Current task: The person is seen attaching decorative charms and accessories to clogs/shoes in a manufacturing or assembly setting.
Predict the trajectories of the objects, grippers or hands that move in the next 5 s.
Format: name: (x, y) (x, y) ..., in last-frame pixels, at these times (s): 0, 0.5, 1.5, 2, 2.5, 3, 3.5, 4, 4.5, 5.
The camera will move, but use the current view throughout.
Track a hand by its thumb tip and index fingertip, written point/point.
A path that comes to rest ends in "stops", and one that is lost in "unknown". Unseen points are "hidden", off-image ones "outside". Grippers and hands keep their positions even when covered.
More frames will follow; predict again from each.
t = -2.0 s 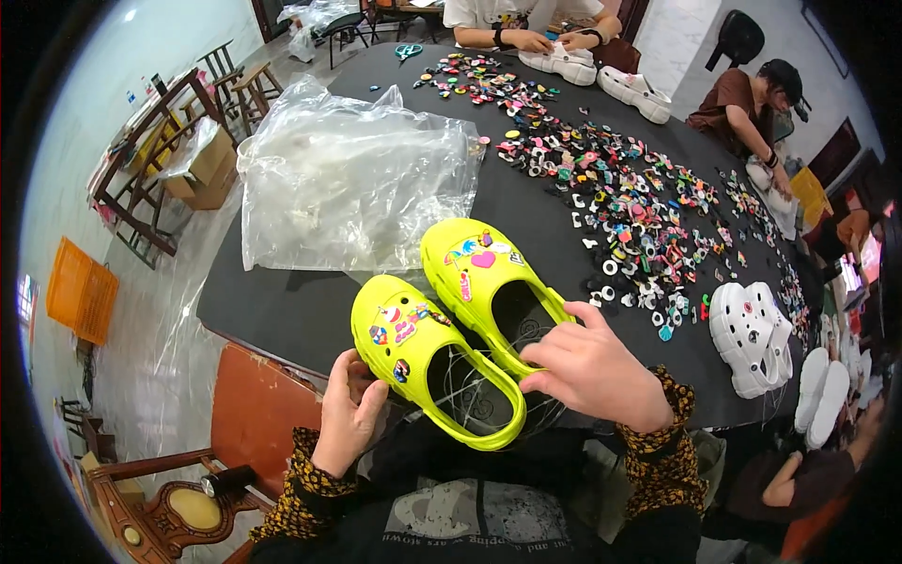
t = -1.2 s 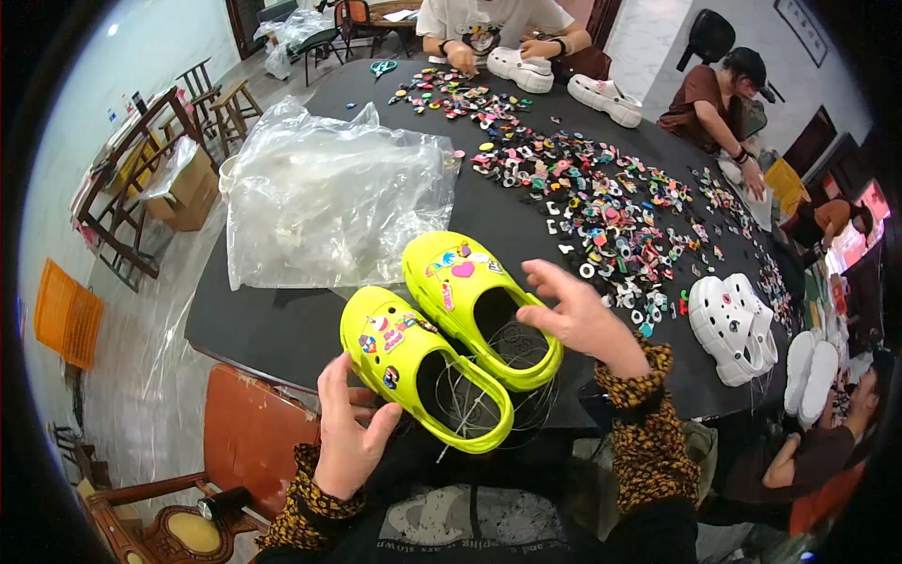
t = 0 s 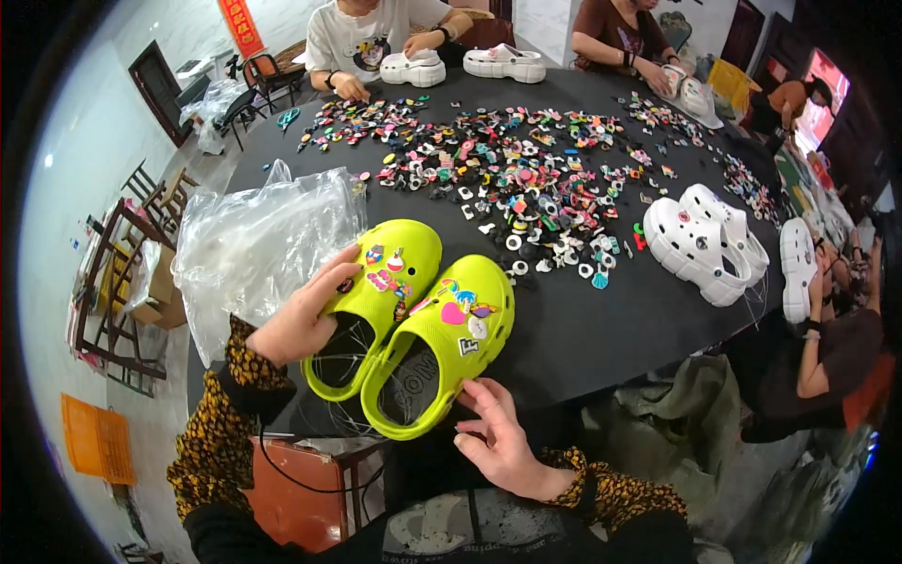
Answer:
lime green clog: (440, 343) (419, 346) (419, 340) (420, 346) (414, 338) (414, 342) (412, 342) (412, 343) (419, 339) (424, 340)
pink heart charm: (452, 314) (452, 314) (452, 314) (452, 314) (452, 314) hidden hidden hidden hidden (479, 291)
left hand: (324, 313)/(359, 265) (305, 276)/(329, 239) (435, 377)/(416, 370) (445, 379)/(423, 381) (441, 374)/(420, 377) (444, 372)/(423, 375) (447, 374)/(425, 378) (451, 381)/(428, 385) (444, 372)/(425, 373) (441, 370)/(422, 375)
right hand: (458, 437)/(469, 379) (503, 337)/(489, 327) (458, 300)/(444, 292) (436, 311)/(437, 303) (443, 311)/(439, 299) (422, 306)/(417, 294) (418, 320)/(437, 314) (424, 330)/(436, 323) (459, 269)/(480, 281) (461, 265)/(461, 275)

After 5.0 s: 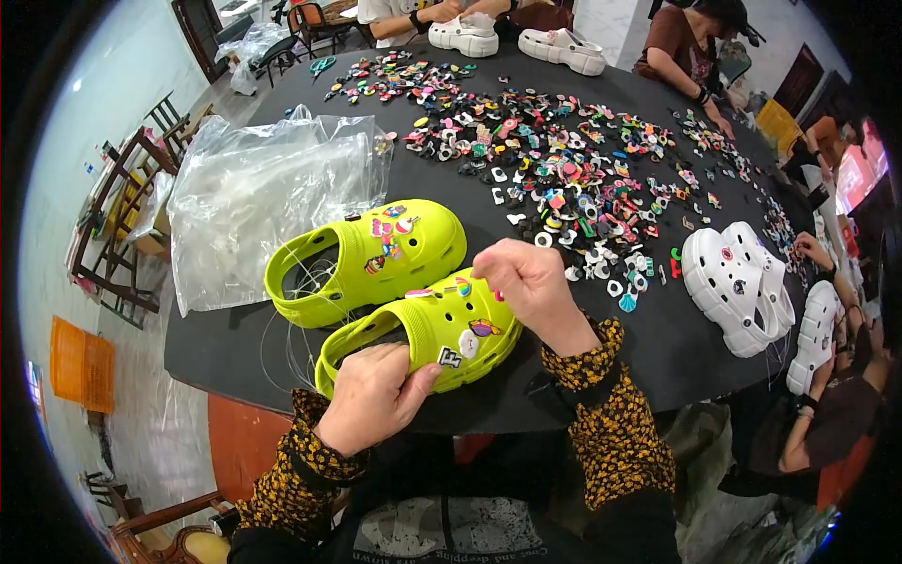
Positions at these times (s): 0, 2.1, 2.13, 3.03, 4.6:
round white charm: (468, 343) hidden hidden (492, 342) hidden
left hand: (436, 372)/(413, 372) (442, 373)/(415, 375) (443, 373)/(416, 374) (438, 366)/(414, 370) (455, 396)/(432, 393)
right hand: (482, 256)/(480, 267) (471, 355)/(475, 347) (471, 355)/(476, 350) (500, 342)/(503, 324) (513, 270)/(500, 251)

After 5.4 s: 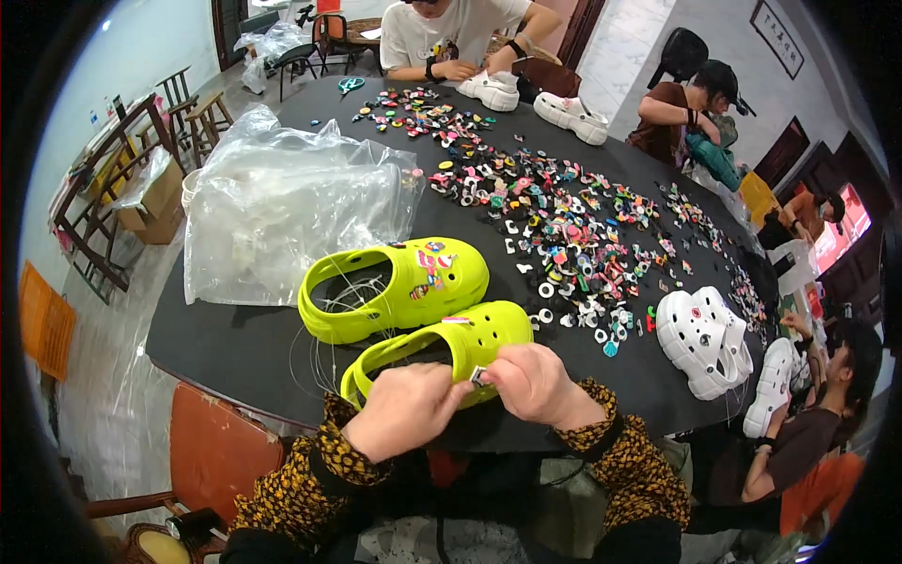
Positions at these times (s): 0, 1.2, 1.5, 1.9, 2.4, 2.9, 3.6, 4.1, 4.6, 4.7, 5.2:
pink heart charm: hidden (534, 370) (557, 357) hidden hidden hidden hidden hidden hidden hidden hidden
left hand: (472, 394)/(443, 397) (422, 353)/(401, 293) (403, 348)/(405, 324) (410, 339)/(407, 303) (426, 320)/(404, 323) (413, 315)/(415, 313) (415, 292)/(424, 295) (422, 293)/(436, 288) (414, 271)/(424, 272) (416, 271)/(426, 272) (417, 277)/(425, 284)
right hand: (495, 363)/(504, 362) (537, 363)/(546, 343) (549, 311)/(551, 300) (447, 288)/(424, 262) (439, 301)/(441, 282) (428, 302)/(416, 276) (432, 306)/(424, 286) (469, 279)/(481, 270) (458, 280)/(445, 256) (458, 283)/(447, 261) (454, 287)/(451, 270)

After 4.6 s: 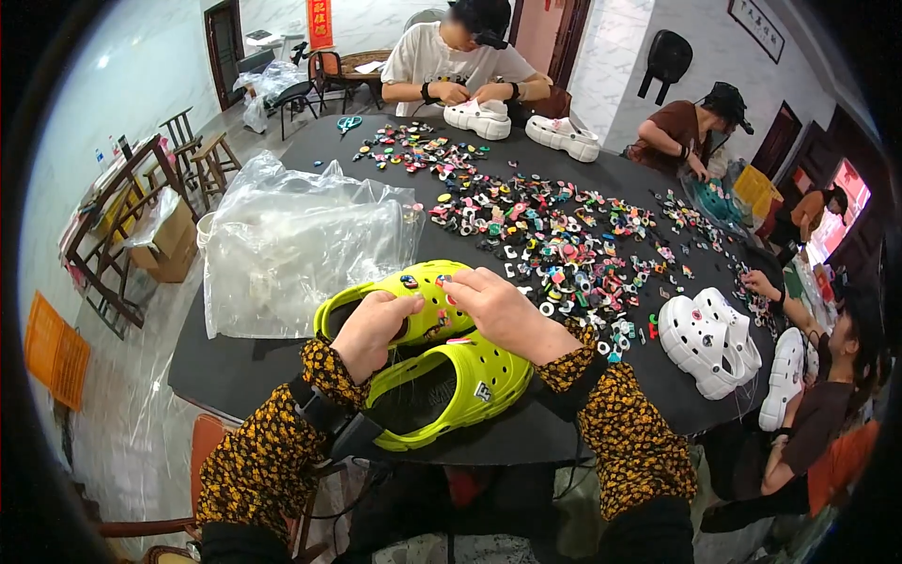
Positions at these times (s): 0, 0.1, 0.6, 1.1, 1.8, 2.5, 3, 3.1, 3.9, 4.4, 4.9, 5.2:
right hand: (463, 306)/(449, 284) (463, 308)/(451, 288) (459, 312)/(455, 296) (462, 313)/(458, 299) (462, 297)/(447, 284) (450, 322)/(447, 307) (452, 333)/(450, 313) (455, 334)/(453, 315) (463, 298)/(451, 285) (460, 306)/(458, 293) stops

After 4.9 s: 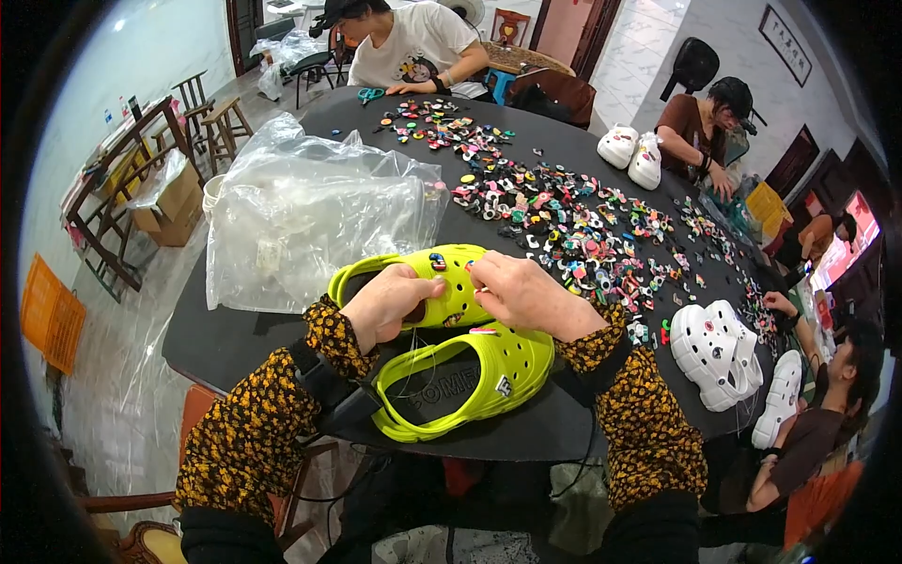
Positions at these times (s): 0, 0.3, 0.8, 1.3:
right hand: (479, 295)/(483, 283) (479, 295)/(482, 283) (485, 274)/(485, 260) (478, 276)/(470, 259)

